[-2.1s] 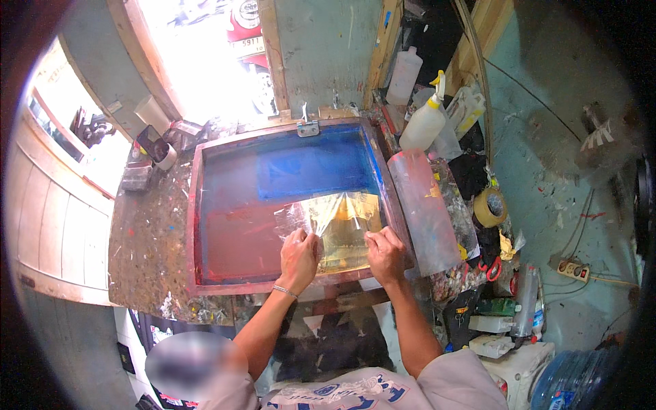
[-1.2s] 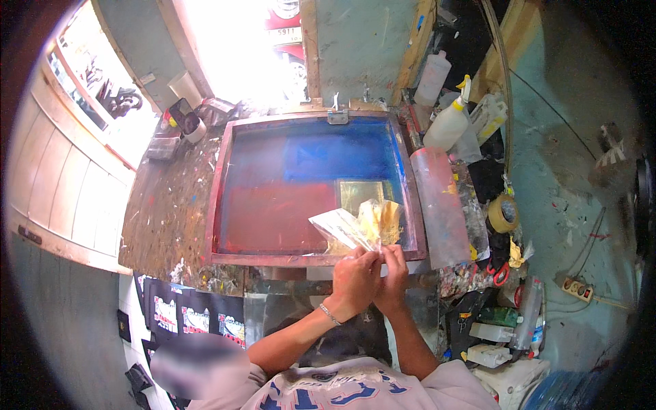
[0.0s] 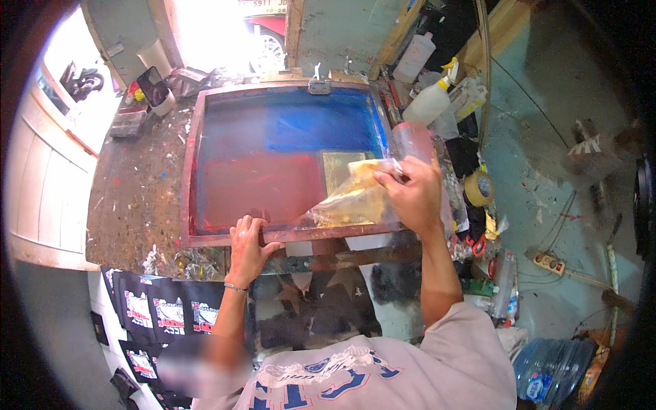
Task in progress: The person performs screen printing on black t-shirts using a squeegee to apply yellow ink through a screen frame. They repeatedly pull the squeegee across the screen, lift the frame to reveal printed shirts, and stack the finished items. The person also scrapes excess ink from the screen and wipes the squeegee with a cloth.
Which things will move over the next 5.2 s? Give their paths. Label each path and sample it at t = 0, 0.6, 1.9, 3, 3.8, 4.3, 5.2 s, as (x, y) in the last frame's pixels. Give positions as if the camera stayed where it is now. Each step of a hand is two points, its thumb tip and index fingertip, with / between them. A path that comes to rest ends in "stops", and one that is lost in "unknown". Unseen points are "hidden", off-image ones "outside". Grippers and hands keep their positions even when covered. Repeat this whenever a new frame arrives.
clear tape smeared with yellow ink: (354, 195) (314, 206) (423, 155) (358, 61) (416, 99) (350, 143) (338, 156)
left hand: (281, 246)/(265, 226) (285, 242)/(268, 223) (280, 246)/(261, 226) (282, 244)/(267, 219) (306, 187)/(324, 180) (299, 165)/(300, 139) (330, 176)/(325, 149)
right hand: (378, 175)/(390, 177) (274, 153)/(289, 157) (454, 115)/(458, 117) outside (496, 35)/(494, 25) (391, 149)/(399, 126) (331, 174)/(339, 155)

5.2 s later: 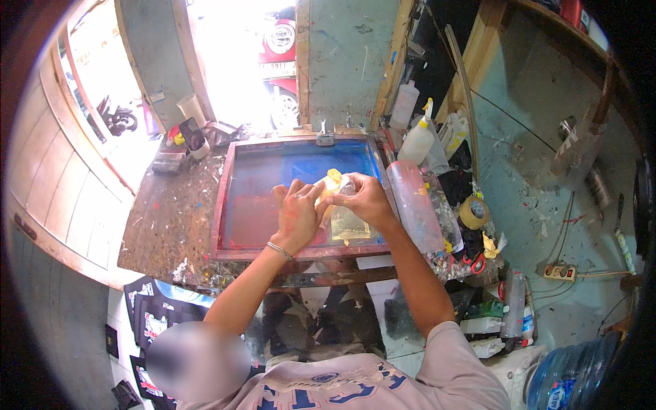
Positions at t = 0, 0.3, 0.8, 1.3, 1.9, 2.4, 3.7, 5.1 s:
clear tape smeared with yellow ink: (333, 187) (322, 194) (320, 211) (337, 205) (328, 213) (316, 208) (290, 221) (359, 226)
left hand: (328, 201)/(323, 182) (306, 187)/(307, 179) (305, 210)/(307, 201) (329, 222)/(322, 202) (308, 223)/(305, 207) (297, 228)/(307, 219) (283, 226)/(282, 210) (249, 309)/(255, 313)
right hand: (327, 199)/(335, 187) (344, 203)/(339, 182) (349, 210)/(355, 194) (352, 207)/(355, 204) (357, 202)/(355, 199) (338, 191)/(340, 188) (312, 238)/(315, 202) (406, 225)/(408, 203)

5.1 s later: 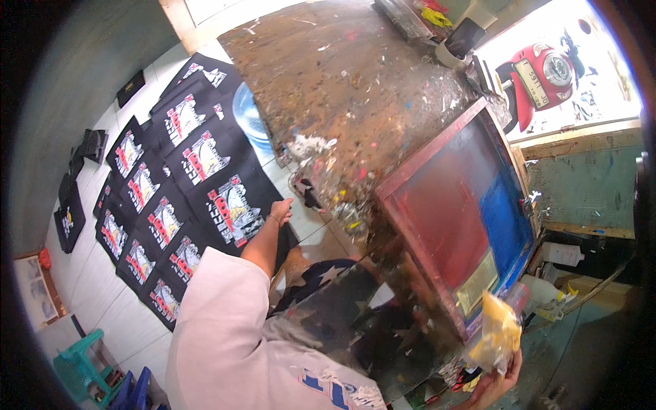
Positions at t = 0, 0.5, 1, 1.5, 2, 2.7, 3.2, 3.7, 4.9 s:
clear tape smeared with yellow ink: (497, 333) (495, 332) (499, 302) (255, 225) (249, 189) (264, 204) (259, 202) hidden hidden
small rectangular waste bin: (309, 192) (301, 201) (292, 213) (256, 220) (243, 220) (261, 222) (263, 222) hidden hidden
left hand: (286, 197)/(285, 203) (296, 183)/(300, 183) (281, 218)/(285, 212) (238, 247)/(238, 237) (221, 259)/(219, 251) (233, 264)/(231, 261) (239, 255)/(239, 256) (269, 200)/(274, 201) (230, 258)/(266, 260)
right hand: (502, 356)/(515, 341) (499, 358)/(508, 351) (521, 319)/(518, 302) (283, 222)/(281, 209) (258, 214)/(261, 207) (289, 226)/(286, 218) (303, 256)/(299, 229) (477, 352)/(482, 336) (390, 397)/(385, 373)

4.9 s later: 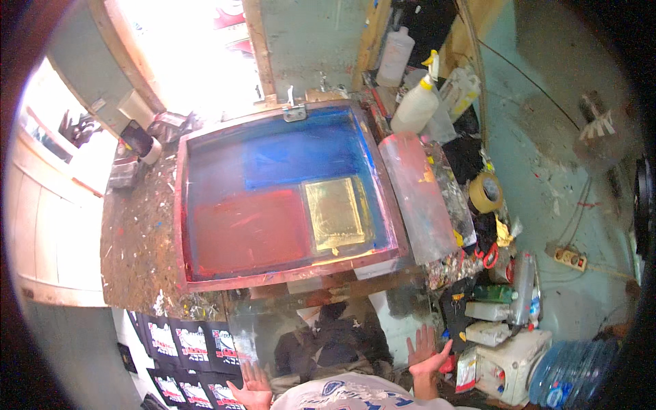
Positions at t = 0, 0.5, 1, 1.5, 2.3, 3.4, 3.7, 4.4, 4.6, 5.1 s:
black wiping cloth: (466, 154) (466, 154) (466, 154) (466, 154) (461, 154) (522, 102) (483, 59) (337, 249) (378, 275) (454, 385)
glass sheet: (333, 333) (332, 328) (334, 315) (336, 313) (426, 326) stops
left hand: (224, 379)/(240, 361) (217, 360)/(233, 341) (206, 331)/(221, 315) (196, 309)/(207, 299) (175, 330)/(186, 326) (169, 268)/(184, 262) (236, 195)/(251, 172) (332, 239)/(350, 236) (354, 274)/(368, 268) (354, 287)/(357, 281)
right hand: (454, 340)/(429, 326) (452, 321)/(426, 309) (446, 296)/(425, 281) (453, 301)/(442, 294) (468, 161)/(468, 161) (538, 85)/(534, 89) (499, 14)/(500, 26) (341, 261)/(338, 244) (392, 275)/(388, 265) (458, 384)/(461, 381)

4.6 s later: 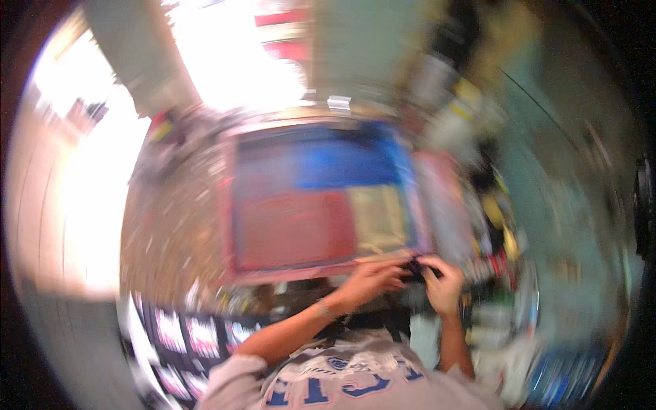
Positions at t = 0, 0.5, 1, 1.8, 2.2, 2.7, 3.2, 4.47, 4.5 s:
black wiping cloth: (415, 270) (459, 378) (486, 381) (485, 379) (486, 377) (485, 378) (481, 379) (474, 390) (474, 394)
left hand: (396, 268)/(404, 264) (400, 278)/(398, 274) (363, 288)/(366, 279) (384, 301)/(386, 296) (386, 302)/(385, 296) (385, 301)/(384, 297) (388, 306)/(392, 302) (380, 296)/(381, 293) (382, 302)/(384, 297)
right hand: (425, 269)/(423, 261) (465, 378)/(468, 375) (491, 392)/(492, 385) (492, 385)/(491, 381) (492, 384)/(491, 381) (490, 385)/(489, 382) (488, 388)/(487, 379) (478, 387)/(478, 386) (479, 384)/(479, 383)

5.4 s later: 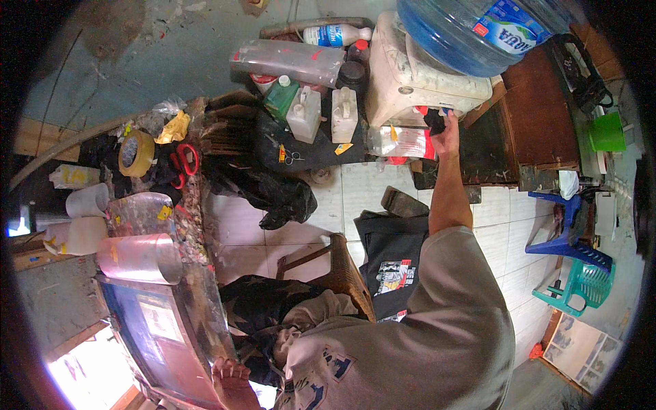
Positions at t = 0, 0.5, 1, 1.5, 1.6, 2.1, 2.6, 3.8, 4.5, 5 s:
black wiping cloth: (435, 121) (434, 125) (438, 120) (409, 143) (354, 164) (157, 338) (164, 319) (187, 336) (188, 334) (184, 341)
left hand: (213, 381)/(217, 361) (215, 384)/(219, 364) (221, 382)/(225, 362) (234, 375)/(216, 376) (235, 373)/(211, 379) (218, 367)/(206, 368) (217, 367)/(207, 369) (221, 372)/(207, 372) stops
right hand: (450, 111)/(440, 106) (447, 115)/(440, 111) (453, 113)/(441, 108) (409, 131)/(401, 127) (348, 155)/(339, 150) (158, 341)/(156, 338) (171, 320)/(172, 322) (187, 331)/(189, 333) (188, 332)/(190, 332) (187, 343)/(189, 344)

